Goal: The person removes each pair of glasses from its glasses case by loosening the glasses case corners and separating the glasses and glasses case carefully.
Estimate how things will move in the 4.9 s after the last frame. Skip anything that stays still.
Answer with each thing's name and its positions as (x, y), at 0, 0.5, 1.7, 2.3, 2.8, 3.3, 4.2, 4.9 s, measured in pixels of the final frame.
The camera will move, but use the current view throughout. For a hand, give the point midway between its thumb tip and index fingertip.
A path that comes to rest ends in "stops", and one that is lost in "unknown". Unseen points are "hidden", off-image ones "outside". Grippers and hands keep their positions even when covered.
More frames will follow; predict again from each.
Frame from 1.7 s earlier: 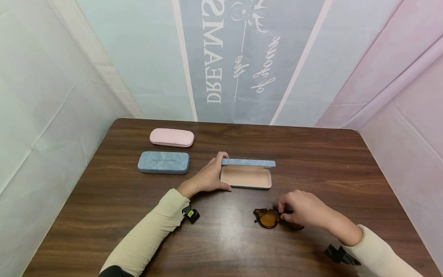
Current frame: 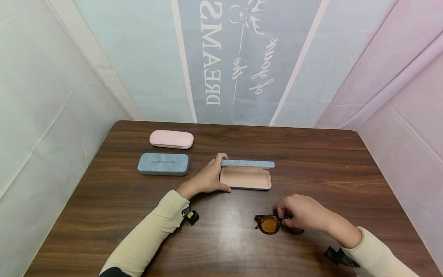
right hand: (287, 225) (288, 226) (276, 214) (268, 211) (262, 214) (259, 212) (259, 199) (260, 188)

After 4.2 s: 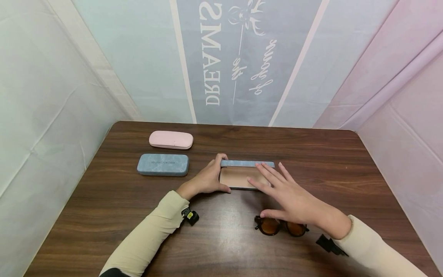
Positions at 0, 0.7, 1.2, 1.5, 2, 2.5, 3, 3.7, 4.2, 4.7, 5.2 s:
right hand: (259, 199) (259, 188) (260, 183) (261, 179) (263, 173) (264, 170) (267, 164) (266, 162) (265, 163) (264, 164) (263, 166)

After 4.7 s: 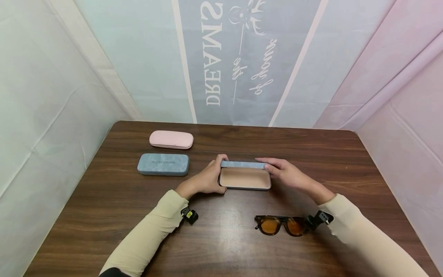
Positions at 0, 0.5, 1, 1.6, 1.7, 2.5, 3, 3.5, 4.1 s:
left hand: (230, 176) (230, 176) (231, 177) (232, 179) (232, 178) (232, 179) (235, 180) (237, 178) (243, 176)
right hand: (264, 163) (263, 166) (263, 168) (262, 183) (262, 183) (261, 183) (261, 183) (260, 177) (260, 178)

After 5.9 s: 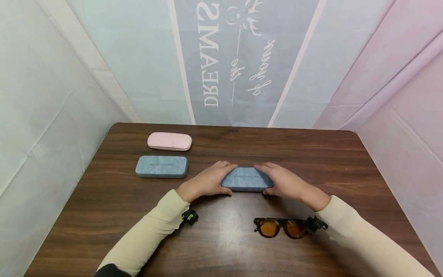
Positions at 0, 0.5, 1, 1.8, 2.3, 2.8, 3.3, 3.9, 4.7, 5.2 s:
blue glasses case: (247, 179) (251, 175) (257, 167) (266, 156) (271, 148) (278, 143) (283, 139) (281, 137) (279, 141) (279, 141)
left hand: (239, 180) (243, 176) (248, 168) (256, 155) (262, 147) (270, 142) (276, 139) (273, 135) unknown
right hand: (263, 180) (267, 176) (273, 166) (281, 155) (287, 147) (294, 142) (299, 139) (295, 136) (294, 141) (294, 141)

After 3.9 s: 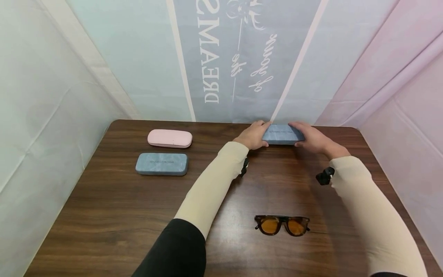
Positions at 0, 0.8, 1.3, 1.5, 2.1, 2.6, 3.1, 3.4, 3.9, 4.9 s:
right hand: (297, 134) (295, 138) (296, 138) (296, 138) (295, 137) (292, 135) (288, 132) (287, 133) unknown

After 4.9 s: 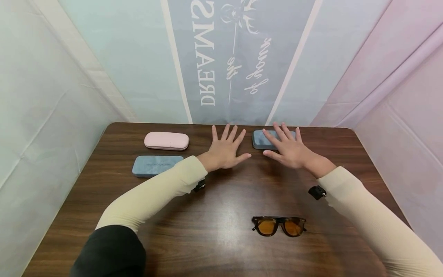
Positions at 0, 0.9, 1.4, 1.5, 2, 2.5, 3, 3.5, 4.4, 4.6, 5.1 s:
left hand: (252, 142) (238, 145) (228, 149) (226, 150) (219, 149) (208, 151) (193, 151) (177, 154) (151, 159) (147, 161) (148, 168)

